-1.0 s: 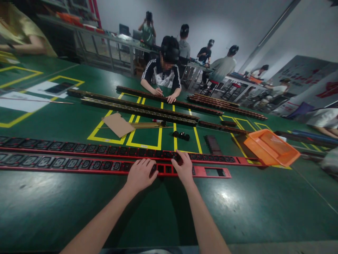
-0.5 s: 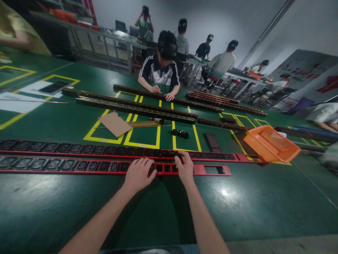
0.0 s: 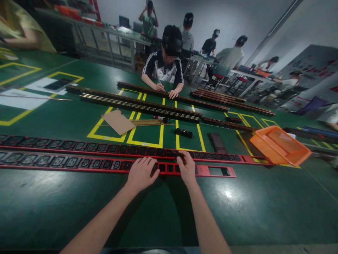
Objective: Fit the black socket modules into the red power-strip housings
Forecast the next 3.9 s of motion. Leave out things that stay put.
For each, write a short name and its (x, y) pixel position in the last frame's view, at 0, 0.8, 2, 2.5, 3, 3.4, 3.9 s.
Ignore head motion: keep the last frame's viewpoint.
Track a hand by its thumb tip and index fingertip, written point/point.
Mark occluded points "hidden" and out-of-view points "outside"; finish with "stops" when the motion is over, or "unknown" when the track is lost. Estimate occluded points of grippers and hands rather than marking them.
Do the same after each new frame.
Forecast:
black socket module: (182, 159) (166, 167) (163, 167) stops
right hand: (178, 157)/(178, 152) (164, 171)/(162, 162) (162, 173)/(160, 163) (162, 171)/(160, 164) stops

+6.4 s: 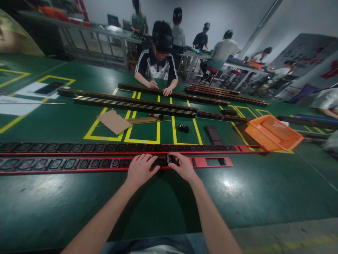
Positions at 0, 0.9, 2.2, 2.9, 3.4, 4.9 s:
right hand: (169, 163)/(169, 154) (170, 165)/(168, 158) (171, 166)/(168, 158) (170, 166)/(166, 157) (169, 165)/(166, 158) (187, 134)/(186, 130)

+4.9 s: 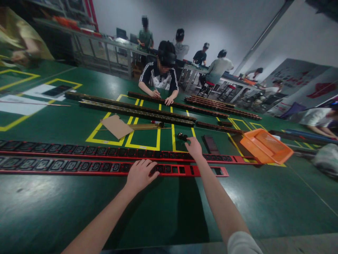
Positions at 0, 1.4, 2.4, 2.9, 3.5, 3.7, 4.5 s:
long red power-strip housing: (116, 168) (116, 168) (116, 168) (116, 168) (114, 168) (105, 169) (100, 169)
black socket module: (185, 138) (189, 149) (185, 160) (178, 165) (179, 162) (175, 164) (164, 166)
left hand: (158, 171)/(157, 164) (158, 171)/(157, 164) (158, 171)/(157, 164) (158, 171)/(158, 164) (152, 175)/(152, 164) (140, 176)/(140, 165) (155, 176)/(153, 166)
right hand: (186, 143)/(186, 139) (186, 151)/(192, 149) (182, 164)/(188, 161) (175, 169)/(180, 166) (177, 167)/(182, 167) (175, 169)/(180, 170) (164, 170)/(167, 169)

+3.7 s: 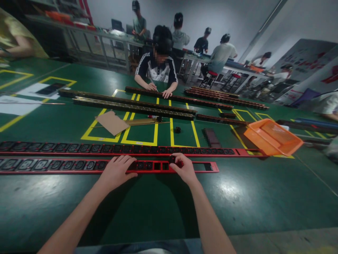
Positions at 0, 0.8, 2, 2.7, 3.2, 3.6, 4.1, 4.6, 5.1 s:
long red power-strip housing: (101, 166) (94, 166) stops
black socket module: (172, 159) (161, 161) (151, 166) (150, 165) (151, 165) (151, 165) (150, 165) (154, 166) (154, 166)
left hand: (137, 172)/(137, 161) (152, 171)/(150, 161) stops
right hand: (172, 164)/(177, 165) (160, 165)/(164, 165) (152, 171)/(151, 167) (152, 171)/(150, 168) (151, 170)/(148, 166) (152, 170)/(149, 168) (152, 171)/(151, 167) (174, 140)/(174, 132) (176, 133)/(176, 130)

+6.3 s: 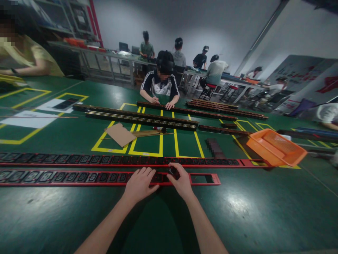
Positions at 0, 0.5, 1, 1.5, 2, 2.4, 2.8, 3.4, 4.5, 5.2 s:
long red power-strip housing: (104, 178) (104, 178) (104, 178) (104, 178) (104, 178) (104, 178) (104, 178) (104, 178) (103, 178) (93, 189)
black socket module: (174, 171) (171, 172) (168, 177) (167, 178) (167, 178) (166, 179) (166, 178) (165, 178) hidden (180, 180)
left hand: (157, 183)/(156, 172) (158, 184)/(156, 173) (158, 184)/(156, 172) (157, 184)/(156, 172) (157, 184)/(156, 172) (157, 184)/(156, 172) (157, 184)/(156, 172) (156, 183)/(156, 172) (156, 183)/(157, 172) (107, 197)/(107, 182)
right hand: (170, 174)/(170, 164) (168, 177)/(168, 164) (168, 180)/(165, 169) (170, 182)/(163, 172) (170, 182)/(164, 172) (169, 182)/(163, 173) (169, 182)/(163, 172) (168, 181)/(163, 172) (162, 185)/(163, 171) (168, 201)/(168, 187)

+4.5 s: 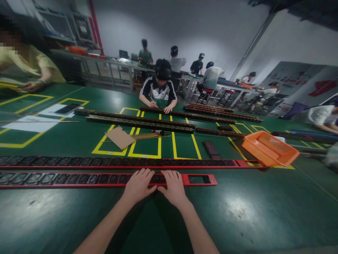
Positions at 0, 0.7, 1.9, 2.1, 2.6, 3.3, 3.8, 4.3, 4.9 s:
long red power-strip housing: (104, 179) (93, 191) (121, 182) (129, 182) (129, 181) (122, 180) (119, 180) stops
left hand: (155, 184)/(155, 174) (107, 198)/(107, 184) (130, 187)/(128, 176) (164, 186)/(163, 176) stops
right hand: (160, 186)/(161, 172) (167, 201)/(166, 188) (181, 188)/(182, 175) (182, 188)/(182, 177) (182, 188)/(182, 182) (183, 187)/(182, 182) (183, 186)/(181, 181) (183, 187)/(178, 181) (178, 186)/(174, 180)

